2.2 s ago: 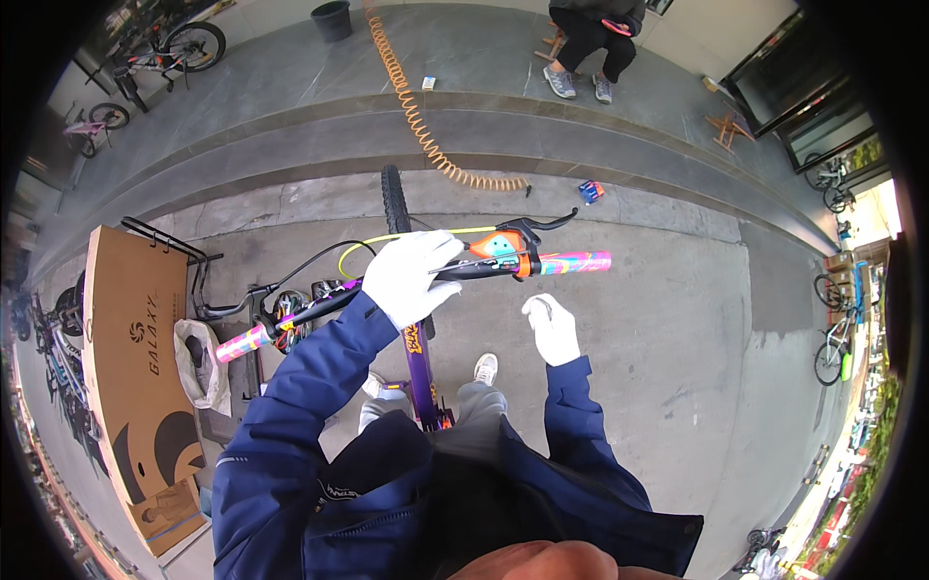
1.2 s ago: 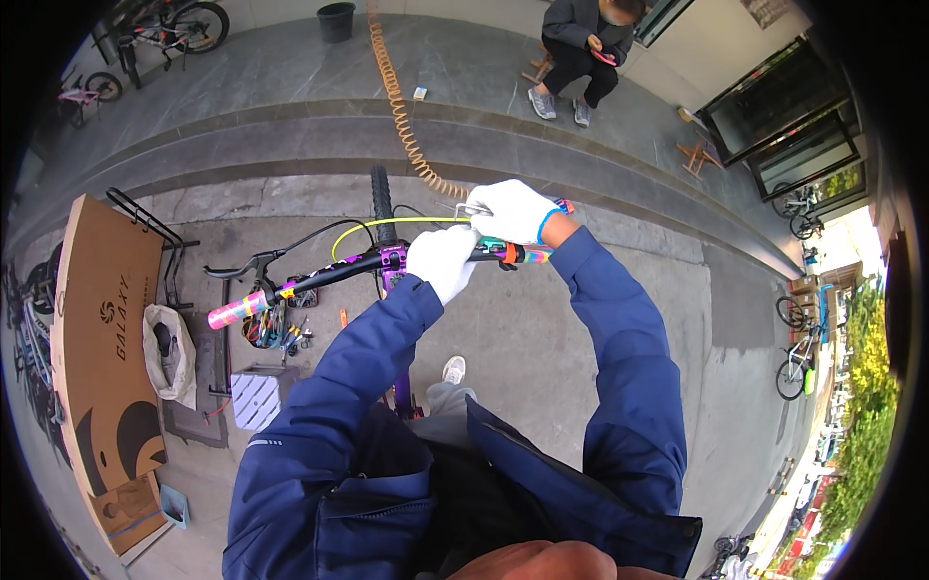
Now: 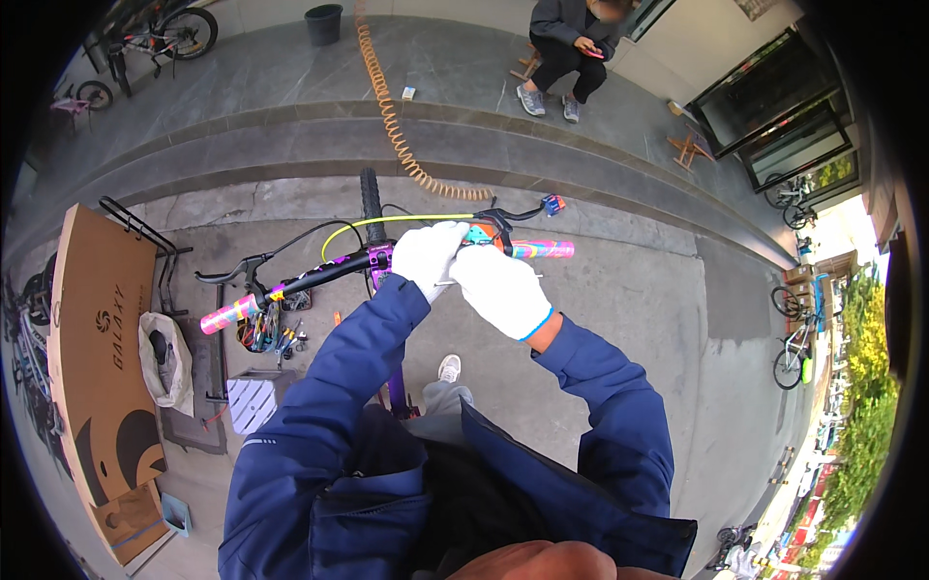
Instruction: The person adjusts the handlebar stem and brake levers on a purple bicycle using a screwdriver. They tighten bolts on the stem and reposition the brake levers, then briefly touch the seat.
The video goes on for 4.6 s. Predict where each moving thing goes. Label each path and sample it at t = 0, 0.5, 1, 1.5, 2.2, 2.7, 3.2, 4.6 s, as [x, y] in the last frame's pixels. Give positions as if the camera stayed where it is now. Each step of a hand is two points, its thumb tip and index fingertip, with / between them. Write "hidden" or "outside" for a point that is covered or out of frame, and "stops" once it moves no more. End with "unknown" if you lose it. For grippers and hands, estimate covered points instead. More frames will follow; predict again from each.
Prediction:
metal hex key set: [459, 277] [532, 279] [513, 290] [450, 251] [493, 185] [522, 193] [541, 204] [551, 218]
left hand: [460, 248]/[465, 227] [459, 255]/[462, 232] [461, 254]/[466, 230] [469, 253]/[466, 241] [463, 256]/[464, 233] [466, 259]/[463, 236] [470, 261]/[465, 234] [471, 267]/[476, 234]
right hand: [467, 282]/[453, 264] [525, 283]/[525, 271] [515, 300]/[509, 288] [456, 257]/[452, 243] [486, 191]/[493, 184] [509, 199]/[531, 199] [524, 215]/[545, 209] [537, 216]/[543, 219]

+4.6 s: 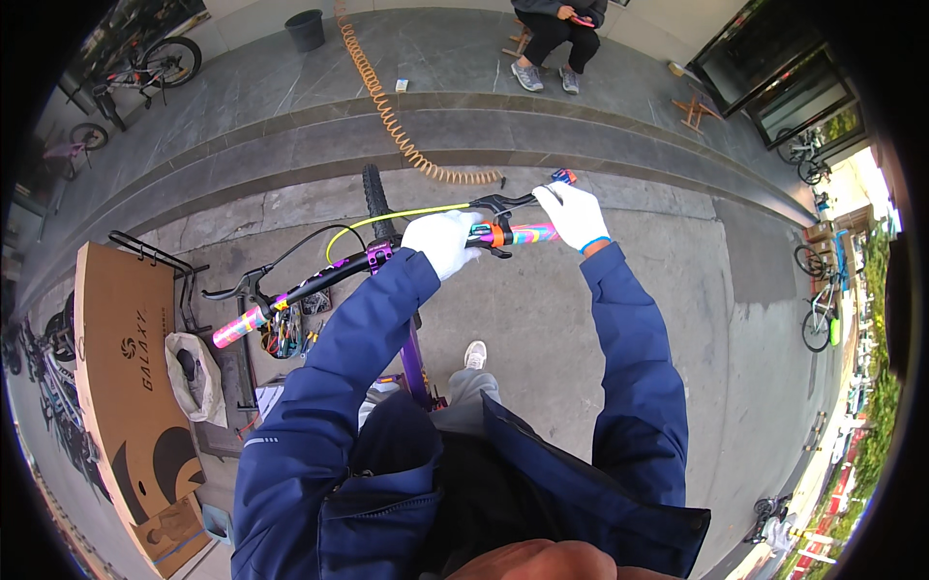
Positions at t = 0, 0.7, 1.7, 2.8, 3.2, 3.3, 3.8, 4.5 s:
purple bicycle: [380, 260] [387, 258] [403, 261] [395, 267] [396, 295] [396, 296] [400, 310] [383, 253]
metal hex key set: [553, 194] [555, 231] [434, 173] [574, 211] [554, 228] [555, 227] [543, 240] [547, 246]
left hand: [475, 254]/[477, 219] [476, 253]/[478, 216] [249, 299]/[250, 309] [401, 213]/[401, 201] [490, 214]/[495, 204] [488, 216]/[492, 207] [491, 216]/[493, 210] [510, 217]/[514, 212]
right hand: [538, 194]/[546, 196] [555, 241]/[567, 233] [430, 184]/[441, 174] [570, 212]/[571, 204] [556, 226]/[557, 221] [555, 225]/[556, 220] [563, 239]/[550, 233] [562, 248]/[547, 248]

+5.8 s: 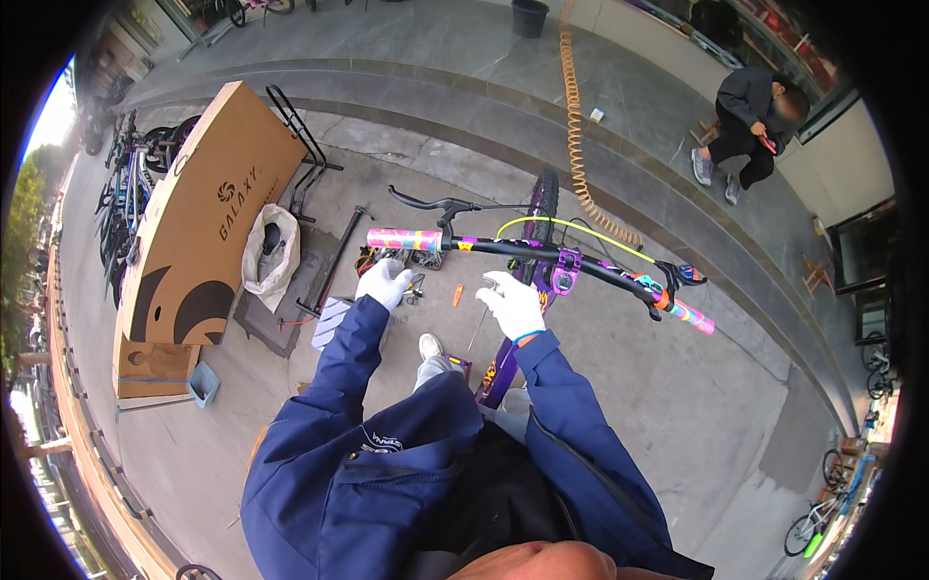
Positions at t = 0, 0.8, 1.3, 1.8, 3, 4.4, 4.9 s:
metal hex key set: [482, 312] [451, 282] [453, 279] [457, 284] [457, 286] hidden [477, 226]
left hand: [411, 275]/[400, 272] [446, 242]/[419, 238] [446, 246]/[423, 238] [449, 240]/[423, 232] [452, 205]/[429, 226] [446, 218]/[438, 222] [454, 205]/[434, 230]
right hand: [486, 290]/[485, 282] [455, 239]/[446, 232] [451, 234]/[436, 232] [453, 233]/[441, 230] [453, 245]/[440, 251] [468, 146]/[466, 142] [493, 182]/[503, 178]

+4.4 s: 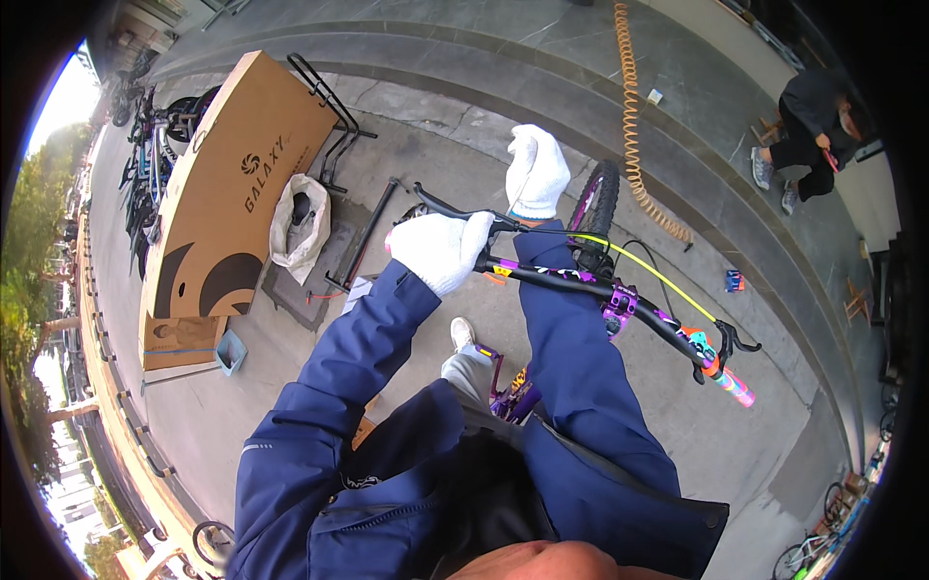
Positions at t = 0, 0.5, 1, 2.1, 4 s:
left hand: [481, 231]/[472, 232] [491, 215]/[466, 239] [492, 222]/[470, 225] [443, 249]/[464, 196] [462, 235]/[477, 192]
right hand: [512, 139]/[509, 133] [541, 182]/[553, 178] [479, 169]/[473, 163] [446, 242]/[446, 225] [718, 350]/[735, 326]

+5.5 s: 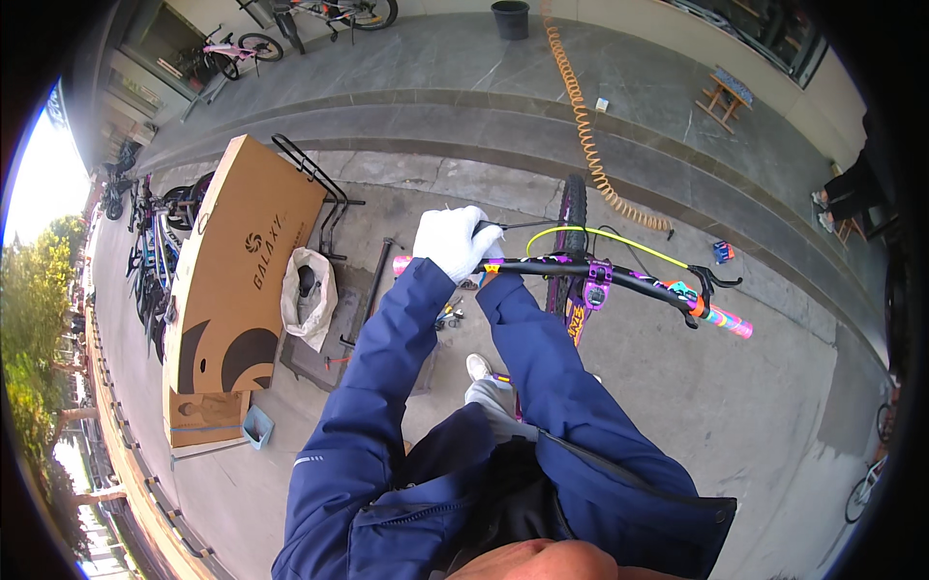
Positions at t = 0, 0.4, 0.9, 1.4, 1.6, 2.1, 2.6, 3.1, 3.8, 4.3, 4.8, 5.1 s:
metal hex key set: hidden [471, 201] hidden hidden hidden [460, 300] [503, 300] [515, 281] [722, 265] stops
left hand: [497, 230]/[480, 228] [496, 231]/[482, 228] [497, 235]/[483, 230] [470, 229]/[474, 221] [468, 230]/[472, 225] [470, 230]/[472, 224] [474, 227]/[475, 220] [467, 268]/[457, 215] [452, 246]/[457, 203] [454, 248]/[447, 217] [457, 245]/[451, 213] [456, 244]/[455, 207]
right hand: [466, 226]/[448, 236] [469, 213]/[449, 219] [457, 217]/[437, 217] [448, 266]/[425, 252] [449, 270]/[428, 260] [465, 302]/[465, 304] [498, 337]/[503, 332] [506, 291]/[500, 294] [703, 320]/[718, 277] [706, 309]/[717, 287] stops

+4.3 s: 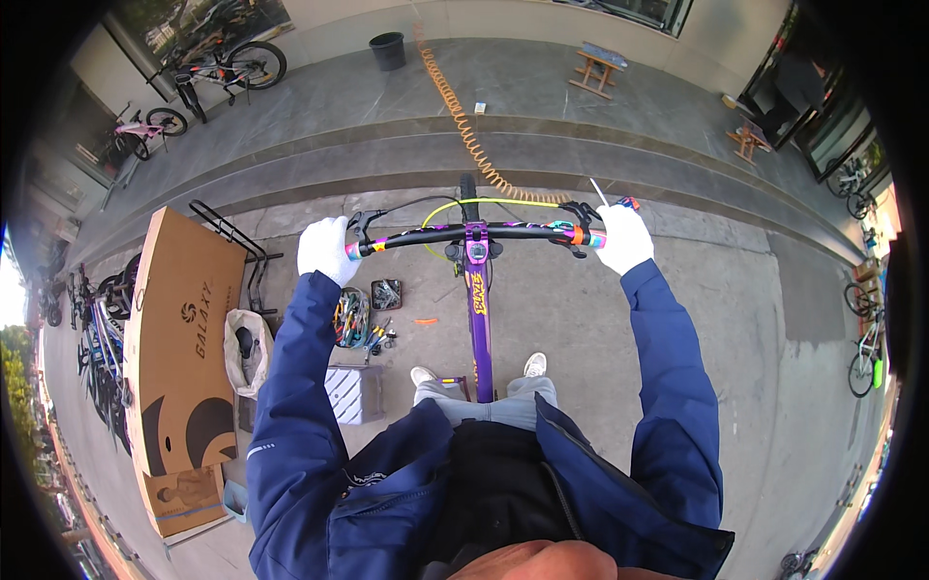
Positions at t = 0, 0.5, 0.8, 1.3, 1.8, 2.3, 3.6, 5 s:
metal hex key set: [601, 194] [602, 193] [601, 193] [599, 191] [598, 191] [598, 193] [386, 297] [362, 297]
left hand: [355, 251]/[343, 225] [357, 247]/[345, 220] [355, 247]/[347, 214] [355, 250]/[348, 214] [355, 253]/[347, 215] [355, 254]/[345, 222] [371, 238]/[363, 249] [372, 232]/[361, 255]
right hand: [600, 237]/[601, 213] [601, 235]/[602, 210] [601, 238]/[602, 211] [601, 236]/[599, 203] [601, 242]/[598, 203] [600, 241]/[599, 207] [387, 261]/[383, 264] [355, 296]/[347, 306]

